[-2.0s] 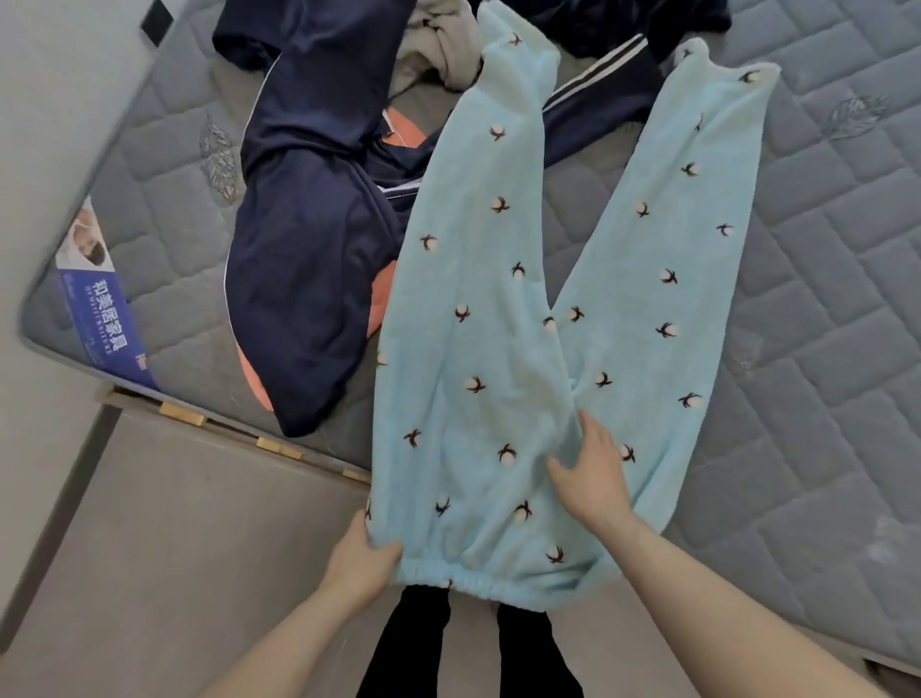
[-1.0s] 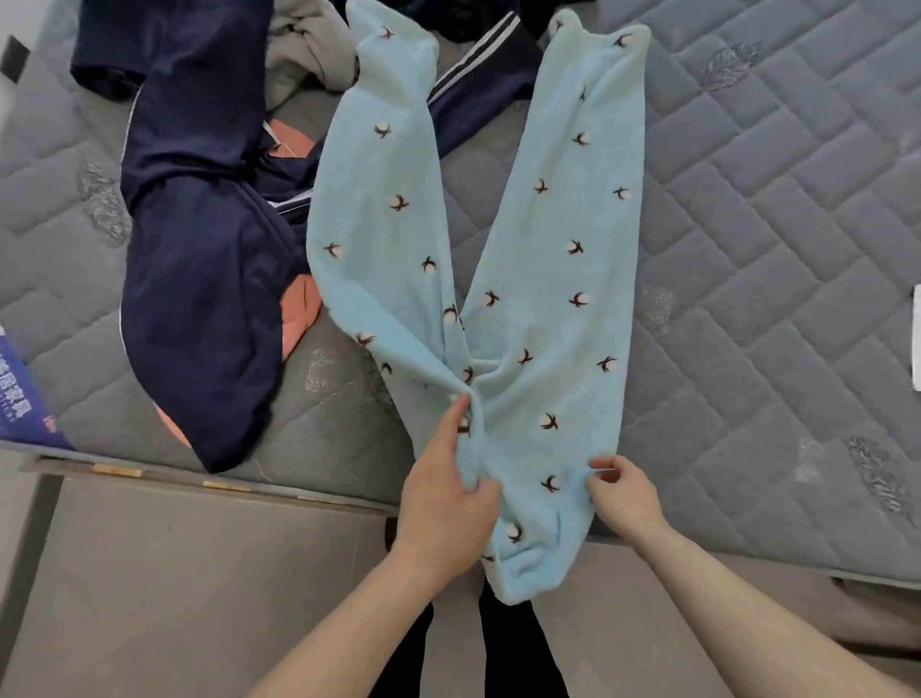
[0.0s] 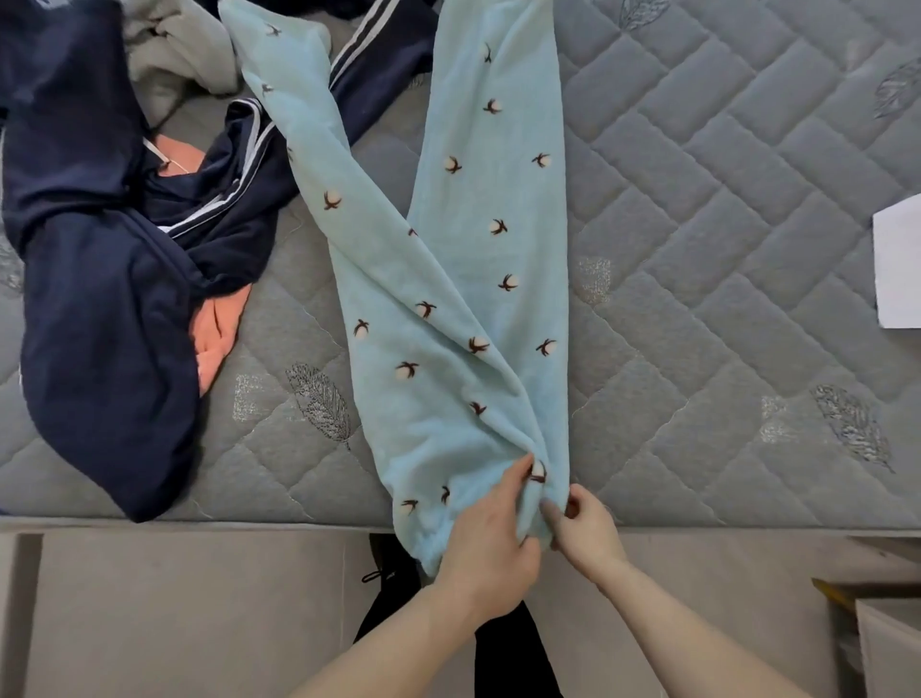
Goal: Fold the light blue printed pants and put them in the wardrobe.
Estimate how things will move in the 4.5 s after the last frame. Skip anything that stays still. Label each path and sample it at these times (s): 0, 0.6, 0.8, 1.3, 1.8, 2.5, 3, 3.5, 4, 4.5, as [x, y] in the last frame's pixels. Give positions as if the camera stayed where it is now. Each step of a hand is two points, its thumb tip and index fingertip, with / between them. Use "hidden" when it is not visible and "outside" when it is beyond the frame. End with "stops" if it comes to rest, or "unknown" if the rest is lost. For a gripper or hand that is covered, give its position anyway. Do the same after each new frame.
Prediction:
light blue printed pants: [453, 317] [458, 308] [458, 308] [461, 269] [451, 237] [473, 215] [453, 203] [484, 220] stops
left hand: [528, 535]/[527, 452] [467, 425]/[481, 397] [363, 316]/[344, 297] [385, 248]/[314, 249] [416, 234]/[314, 249] unknown
right hand: [543, 503]/[551, 510] [581, 430]/[578, 421] [500, 360]/[515, 347] [543, 307]/[537, 320] [457, 241]/[474, 202] [529, 185]/[545, 162] [422, 123]/[419, 113] [541, 39]/[571, 76] [547, 137]/[558, 144] [464, 78]/[478, 63]

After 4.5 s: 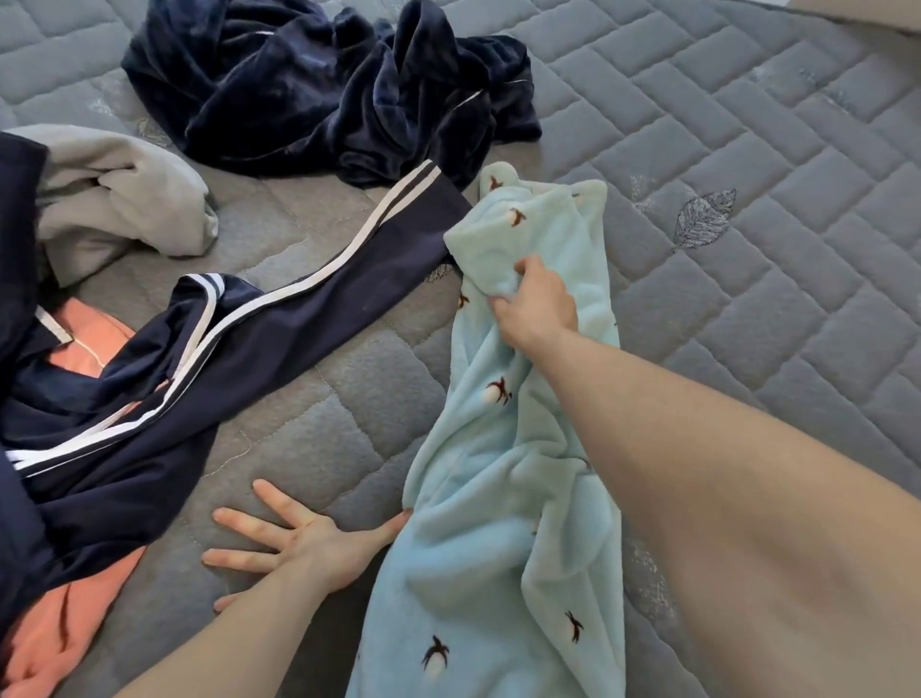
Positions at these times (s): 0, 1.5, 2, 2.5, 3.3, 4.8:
light blue printed pants: [511, 489] [498, 601] [504, 622] [508, 616] [516, 637] outside
right hand: [499, 289]/[517, 271] [572, 604]/[582, 635] [598, 682]/[588, 680] [577, 677]/[601, 666] outside outside

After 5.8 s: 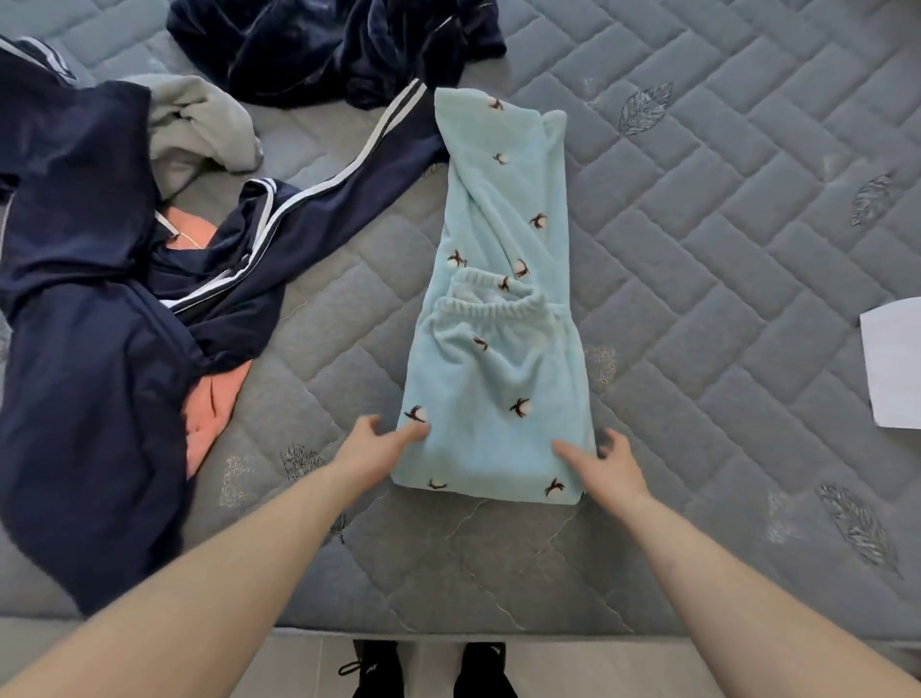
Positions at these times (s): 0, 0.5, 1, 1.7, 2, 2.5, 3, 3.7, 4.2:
light blue printed pants: [497, 331] [497, 359] [450, 609] [457, 430] [459, 408] [462, 404] [490, 480] hidden hidden
left hand: [429, 421]/[382, 415] [427, 464]/[419, 465] outside [339, 339]/[360, 397] [381, 310]/[367, 355] [488, 351]/[440, 276] [448, 428]/[428, 407] unknown
right hand: [551, 438]/[605, 426] [528, 487]/[540, 482] outside [592, 370]/[544, 385] [551, 333]/[542, 353] [473, 495]/[498, 508] [563, 501]/[582, 491] unknown

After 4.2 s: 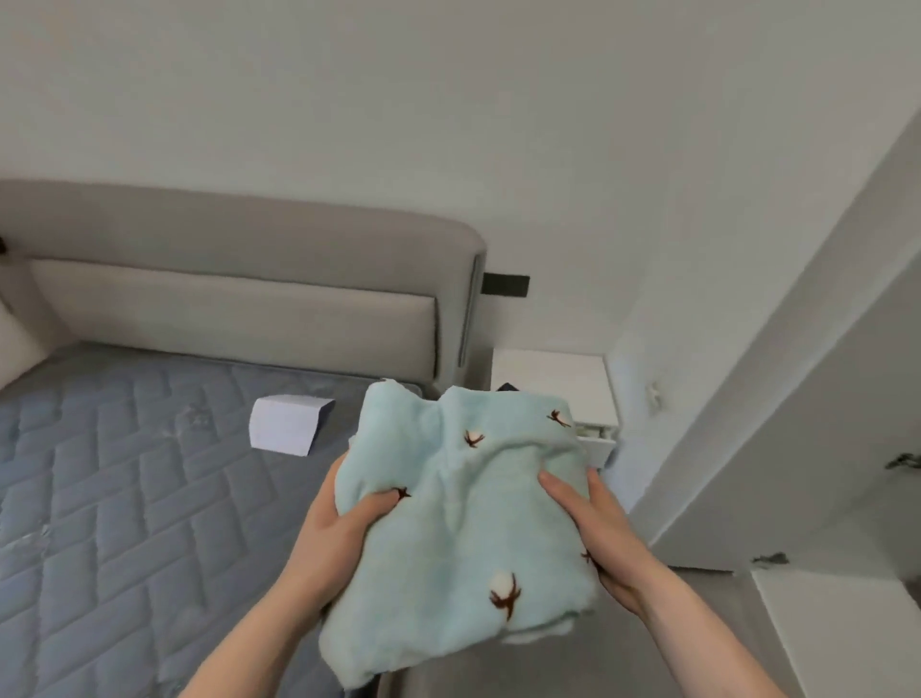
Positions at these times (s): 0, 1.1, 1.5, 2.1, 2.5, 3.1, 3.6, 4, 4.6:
light blue printed pants: [463, 525] outside outside outside outside hidden hidden hidden hidden
left hand: [401, 490]/[383, 443] outside outside outside outside outside unknown
right hand: [542, 476]/[549, 453] outside outside outside unknown

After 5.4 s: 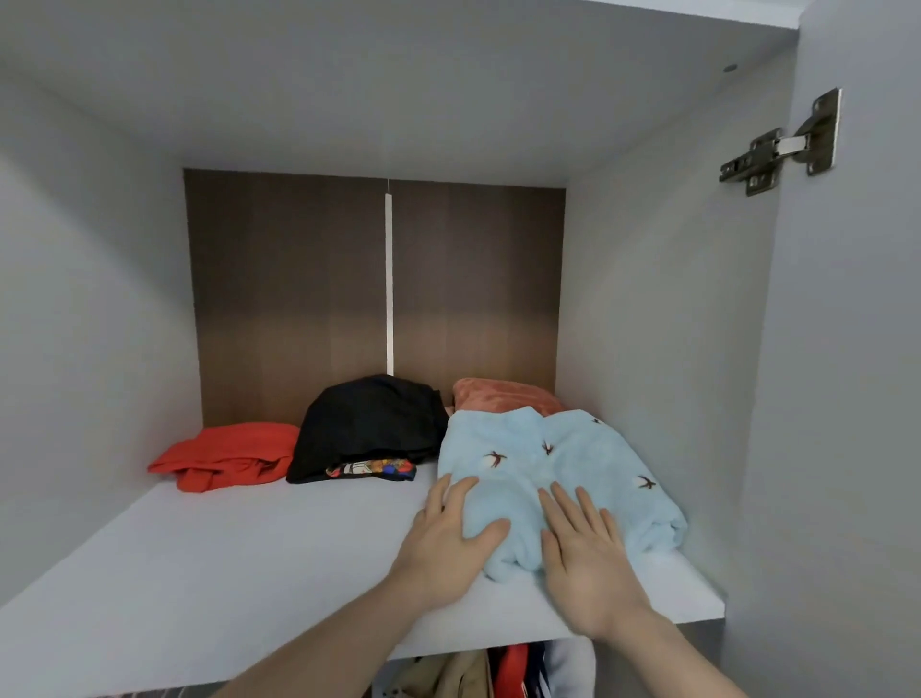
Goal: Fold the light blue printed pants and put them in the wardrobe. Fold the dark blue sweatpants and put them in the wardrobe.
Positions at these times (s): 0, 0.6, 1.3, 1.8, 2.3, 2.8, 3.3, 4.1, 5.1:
light blue printed pants: [550, 482] [530, 510] hidden hidden hidden hidden hidden hidden hidden
left hand: [503, 522]/[478, 473] [567, 640]/[567, 601] unknown
right hand: [549, 523]/[545, 480] outside unknown

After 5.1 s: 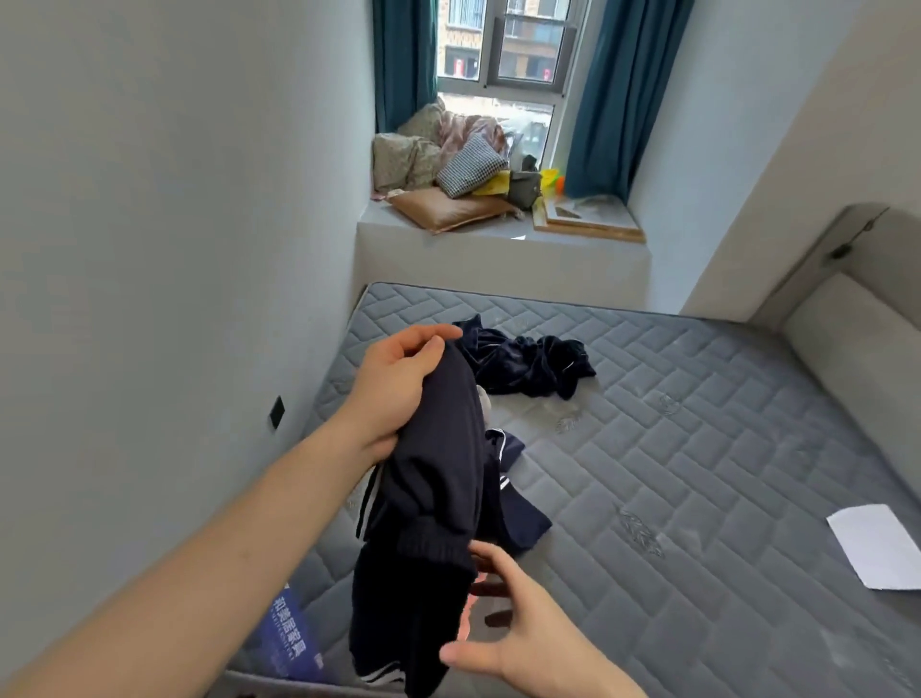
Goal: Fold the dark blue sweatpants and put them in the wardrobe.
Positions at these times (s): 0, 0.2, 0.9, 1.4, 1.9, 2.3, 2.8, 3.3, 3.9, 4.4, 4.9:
dark blue sweatpants: [424, 518] [431, 497] [565, 527] [541, 514] [541, 520] [549, 518] [517, 497] [516, 544] [571, 596] [626, 500] [751, 185]
left hand: [441, 339]/[465, 336] [467, 320]/[492, 316] [529, 461]/[537, 381] [492, 365]/[525, 345] [571, 459]/[572, 433] [528, 457]/[551, 413] [493, 396]/[534, 397] [499, 475]/[498, 445] [542, 524]/[510, 524] [615, 410]/[612, 416] outside
right hand: [437, 656]/[450, 544] [432, 583]/[437, 549] [590, 431]/[590, 435] [621, 500]/[594, 436] [610, 418]/[657, 363] [580, 429]/[585, 381] [598, 518]/[619, 523] [618, 477]/[657, 490] [680, 586]/[704, 596] [750, 454]/[773, 471] outside

